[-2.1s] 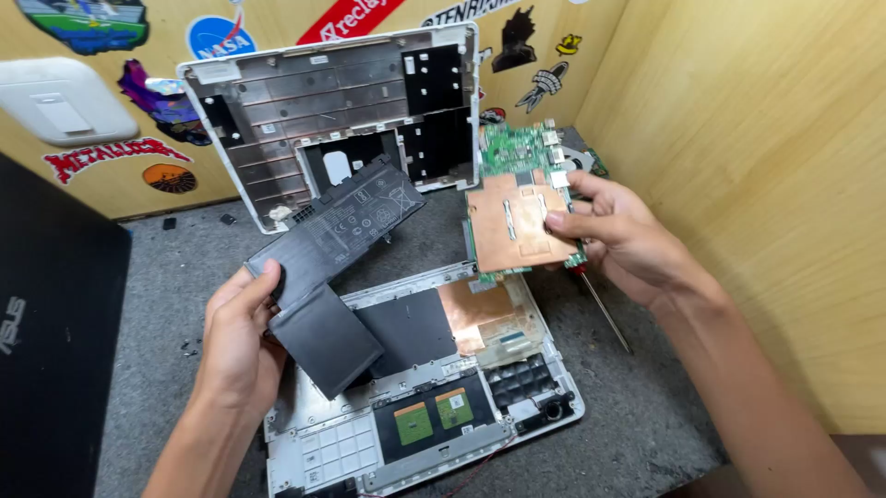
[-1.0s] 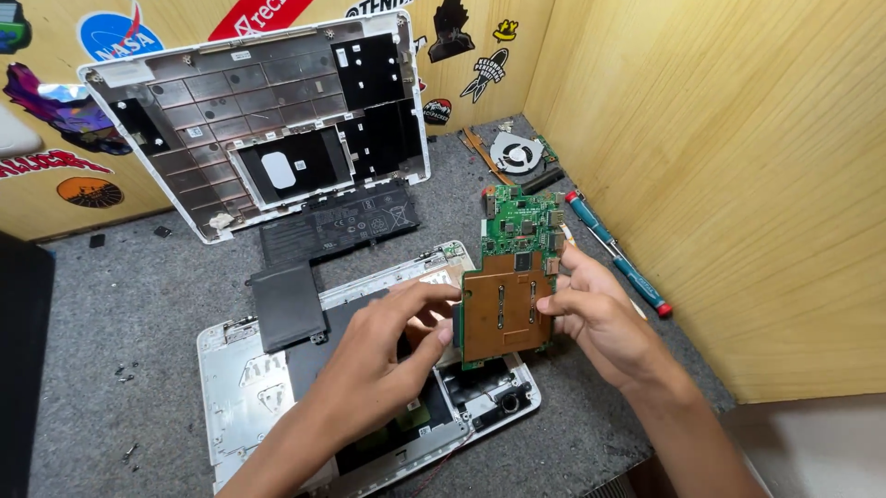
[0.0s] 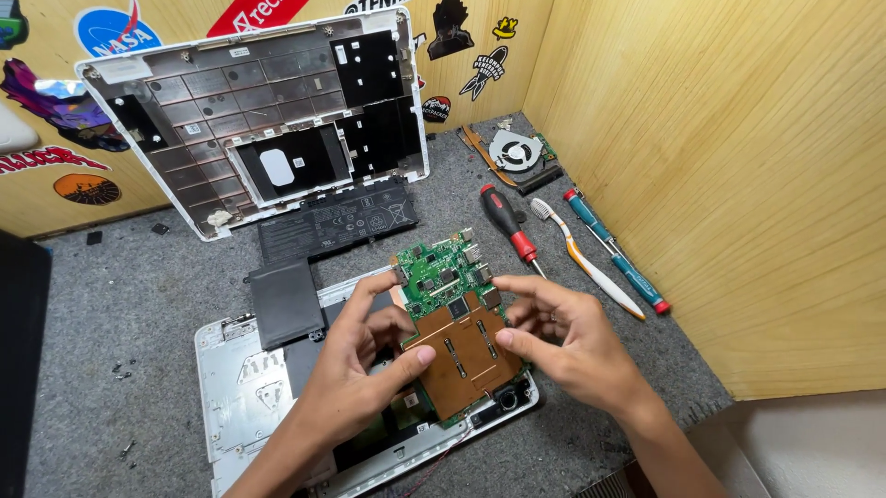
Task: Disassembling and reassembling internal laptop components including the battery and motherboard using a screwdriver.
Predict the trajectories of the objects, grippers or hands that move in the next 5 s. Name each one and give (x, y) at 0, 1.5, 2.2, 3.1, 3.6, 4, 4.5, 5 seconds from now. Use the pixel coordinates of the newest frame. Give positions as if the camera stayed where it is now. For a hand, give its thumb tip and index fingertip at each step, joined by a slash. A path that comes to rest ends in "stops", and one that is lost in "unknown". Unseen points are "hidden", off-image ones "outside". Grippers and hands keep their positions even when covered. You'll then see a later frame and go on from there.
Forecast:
green laptop motherboard: (457, 326) (508, 389) (395, 296) (449, 332) (448, 328) (456, 330) stops
left hand: (429, 349)/(407, 284) (432, 333)/(444, 274) (340, 245)/(359, 261) (409, 279)/(418, 262) (410, 274)/(420, 254) (421, 276)/(430, 254) (424, 283)/(430, 260) (434, 299)/(426, 258)
right hand: (498, 339)/(490, 286) (537, 330)/(537, 335) (472, 414)/(481, 371) (505, 403)/(506, 400) (504, 416)/(500, 409) (531, 403)/(520, 394) (531, 386)/(520, 369) (528, 384)/(515, 372)

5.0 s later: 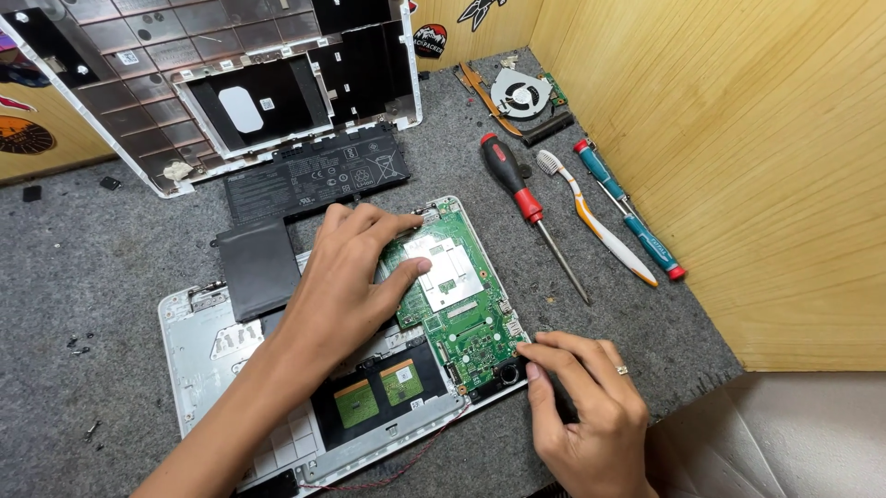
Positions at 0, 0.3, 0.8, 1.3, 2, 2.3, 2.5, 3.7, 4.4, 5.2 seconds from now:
red and black screwdriver: (526, 202) (526, 202) (526, 202) (526, 202) (526, 202) (526, 202) (526, 202) (526, 202) (526, 202) (523, 174)
left hand: (431, 265)/(421, 218) (456, 337)/(435, 237) (448, 334)/(425, 241) (473, 375)/(459, 257) (487, 363)/(458, 263) (486, 362)/(432, 249) (491, 362)/(446, 257) (474, 383)/(454, 256) (448, 328)/(438, 268) (53, 325)/(60, 292)
right hand: (535, 358)/(521, 345) (515, 369)/(508, 347) (525, 364)/(521, 354) (527, 363)/(526, 336) (528, 364)/(525, 342) (520, 367)/(525, 327) (525, 371)/(534, 321) (519, 386)/(534, 329) (510, 370)/(502, 326) (508, 167)/(521, 145)

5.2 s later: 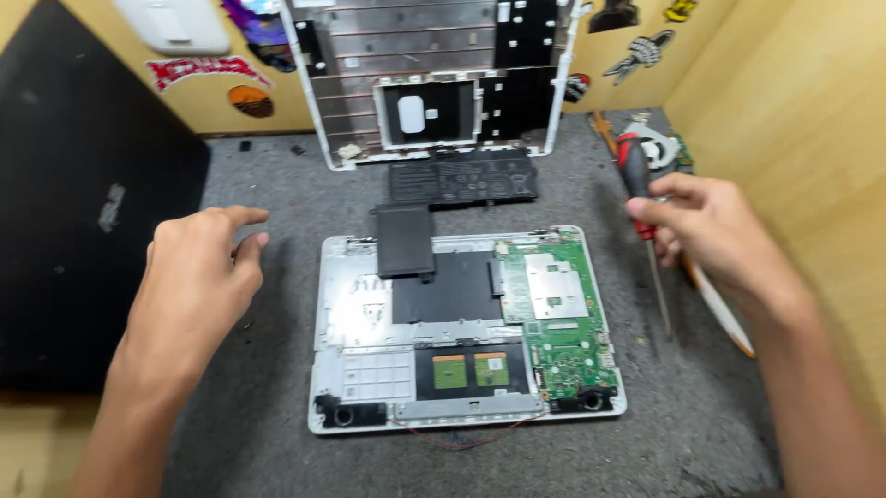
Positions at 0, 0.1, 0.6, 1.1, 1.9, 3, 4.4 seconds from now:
red and black screwdriver: (642, 214) (647, 192) (650, 181) (647, 183) (673, 209) (665, 222) (716, 218)
tiny screw: hidden hidden hidden hidden (508, 243) (503, 249) (600, 293)
left hand: (259, 237)/(264, 217) (227, 262)/(232, 250) (254, 259)/(258, 260) (284, 211)/(286, 221) (499, 232)/(512, 269) (499, 235)/(498, 269) (559, 338)/(575, 299)
right hand: (630, 206)/(644, 190) (638, 180)/(634, 179) (654, 165)/(640, 163) (646, 168)/(647, 170) (667, 205)/(683, 193) (645, 220)/(682, 204) (693, 219)/(714, 197)

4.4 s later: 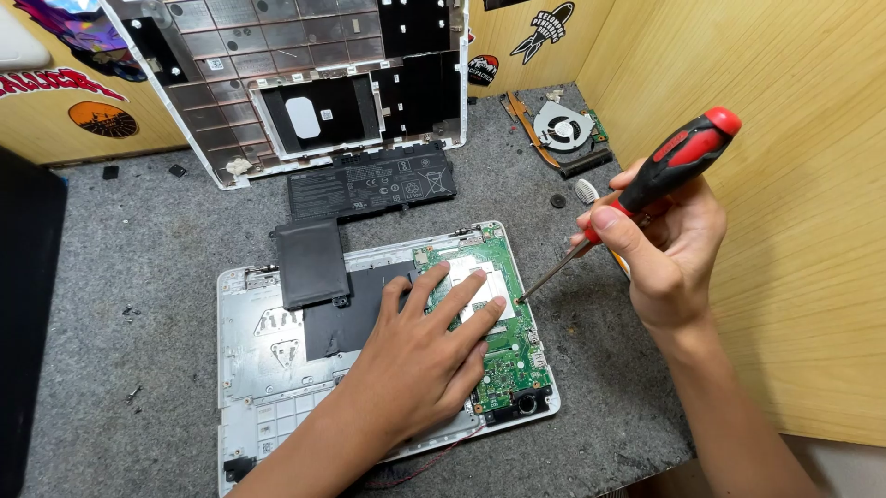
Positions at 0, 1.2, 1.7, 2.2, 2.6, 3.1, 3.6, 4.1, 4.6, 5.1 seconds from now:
red and black screwdriver: (620, 212) (637, 203) (632, 213) (610, 232) (649, 202) (619, 219) (604, 224) (559, 225) (590, 224) (572, 235)
tiny screw: (519, 300) (482, 281) (483, 290) (472, 300) (529, 290) (523, 298) (520, 301) hidden hidden hidden
left hand: (485, 351)/(497, 306) (493, 291)/(496, 287) (496, 297)/(477, 310) (482, 299)/(463, 317) (509, 331)/(503, 266) (504, 328)/(509, 289) (514, 323)/(511, 285) (547, 287)/(543, 291) (540, 286)/(545, 294) (537, 291)/(522, 304)
right hand: (599, 213)/(618, 187) (626, 204)/(648, 180) (619, 214)/(636, 189) (581, 241)/(607, 214) (628, 203)/(649, 182) (596, 225)/(615, 199) (558, 241)/(592, 216) (574, 251)/(546, 194) (585, 261)/(554, 194) (564, 261)/(552, 216)

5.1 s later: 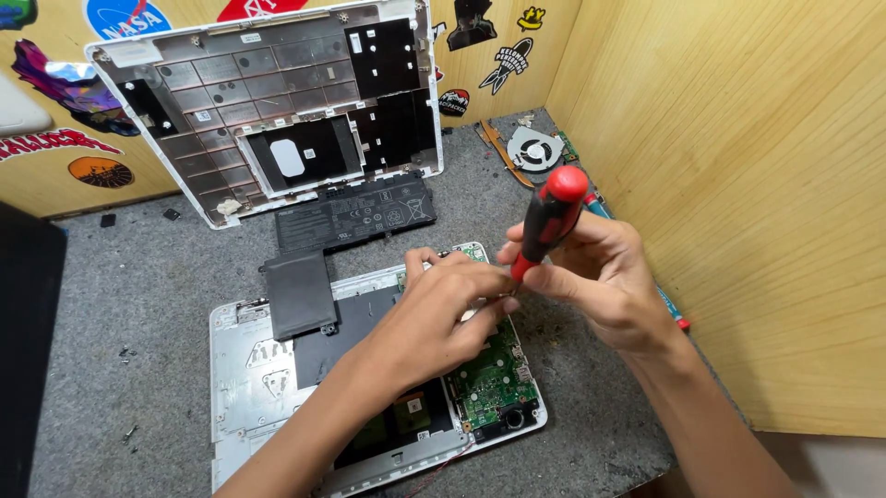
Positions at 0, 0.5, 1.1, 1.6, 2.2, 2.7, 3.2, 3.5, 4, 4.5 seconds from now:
red and black screwdriver: (534, 252) (541, 239) (536, 239) (530, 243) (544, 245) (609, 208) (588, 212) (589, 214) (587, 256) (575, 262)
left hand: (511, 307)/(498, 320) (522, 304)/(520, 306) (515, 300)/(513, 313) (512, 302)/(515, 310) (476, 301)/(487, 277) (106, 395)/(99, 371) (117, 370)/(110, 374) (107, 364)/(101, 368) (396, 275)/(398, 306) (399, 282)/(401, 309)
right hand: (529, 277)/(515, 235) (504, 277)/(523, 241) (549, 253)/(523, 194) (528, 266)/(509, 238) (508, 280)/(522, 229) (617, 195)/(607, 181) (588, 200)/(578, 191) (592, 201)/(582, 196) (574, 253)/(588, 238) (549, 266)/(571, 248)

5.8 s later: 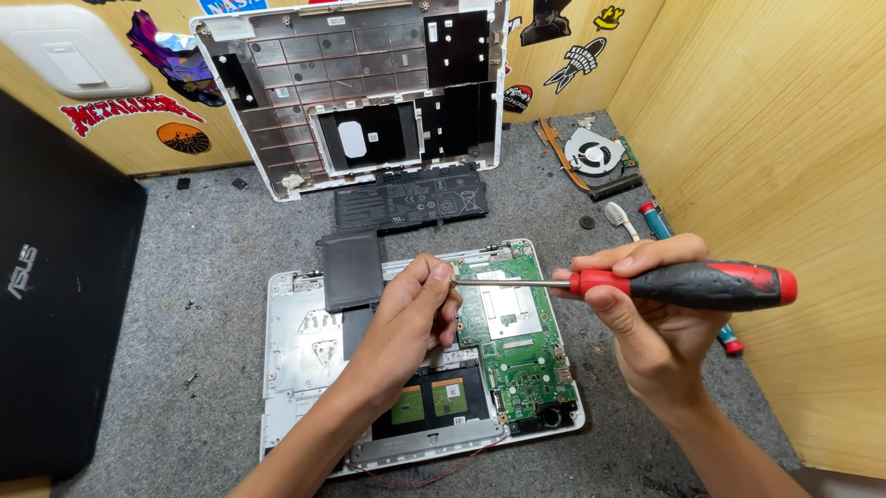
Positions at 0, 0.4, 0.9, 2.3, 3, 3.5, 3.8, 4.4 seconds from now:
red and black screwdriver: (623, 284) (592, 321) (625, 262) (533, 272) (489, 248) (472, 247) (476, 248) (460, 241)
tiny screw: (454, 281) (448, 281) (474, 311) (441, 334) hidden hidden hidden hidden
left hand: (449, 267)/(449, 294) (444, 268)/(445, 295) (430, 278)/(439, 276) (450, 322)/(451, 299) (480, 313)/(481, 307) (467, 304)/(466, 317) (480, 309)/(473, 312) (462, 305)/(477, 311)
right hand: (595, 287)/(627, 271) (559, 336)/(600, 314) (602, 259)/(624, 246) (494, 290)/(520, 275) (435, 276)/(463, 263) (450, 291)/(439, 221) (438, 281)/(481, 261) (472, 253)/(445, 225)

